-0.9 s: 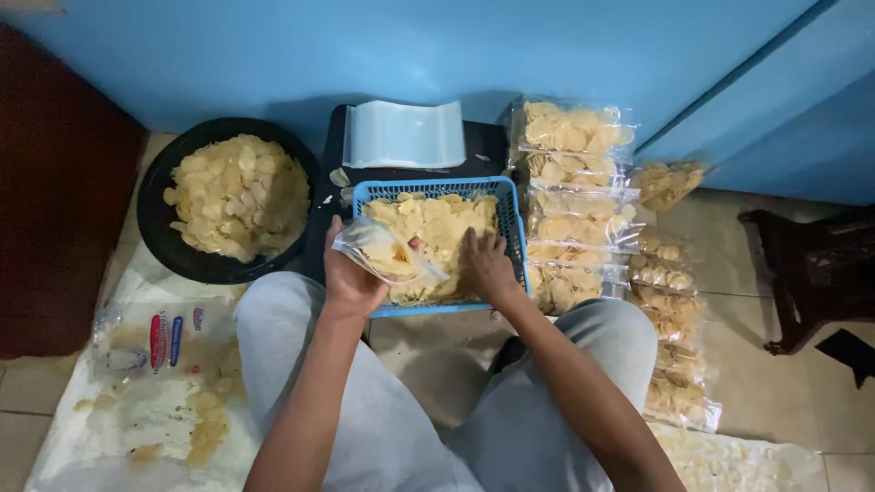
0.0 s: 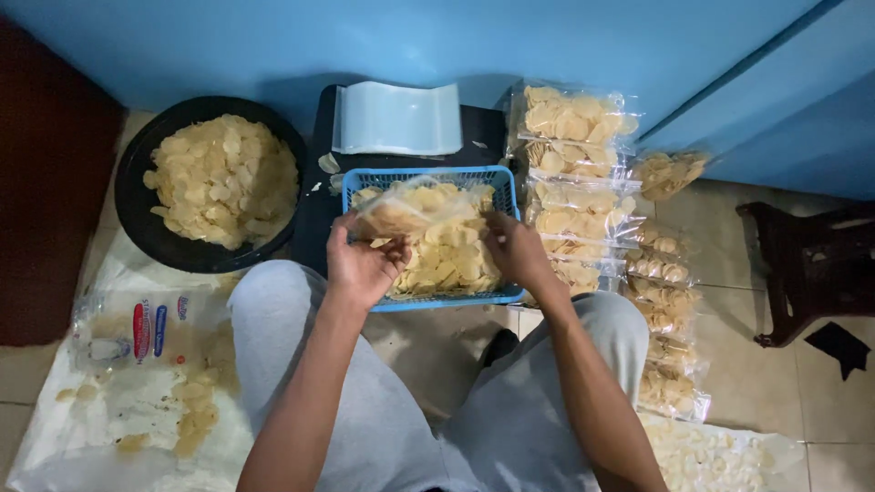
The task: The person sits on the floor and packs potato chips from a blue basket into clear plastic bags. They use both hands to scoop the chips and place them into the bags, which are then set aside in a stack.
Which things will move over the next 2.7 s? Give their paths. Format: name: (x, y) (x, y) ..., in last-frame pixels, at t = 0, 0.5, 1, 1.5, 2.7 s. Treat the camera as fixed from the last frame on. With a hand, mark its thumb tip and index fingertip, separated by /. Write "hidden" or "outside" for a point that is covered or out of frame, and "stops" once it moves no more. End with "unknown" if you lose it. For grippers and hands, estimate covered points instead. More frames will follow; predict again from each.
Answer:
clear plastic bag partly filled with chips: (405, 212) (421, 236) (397, 225) (403, 229) (404, 227)
left hand: (349, 213)/(378, 229) (363, 195)/(407, 211) (350, 200)/(382, 205) (358, 191)/(386, 213) (357, 201)/(390, 212)
right hand: (483, 237)/(480, 221) (415, 272)/(434, 211) (496, 259)/(495, 250) (492, 237)/(495, 227) (473, 265)/(474, 258)

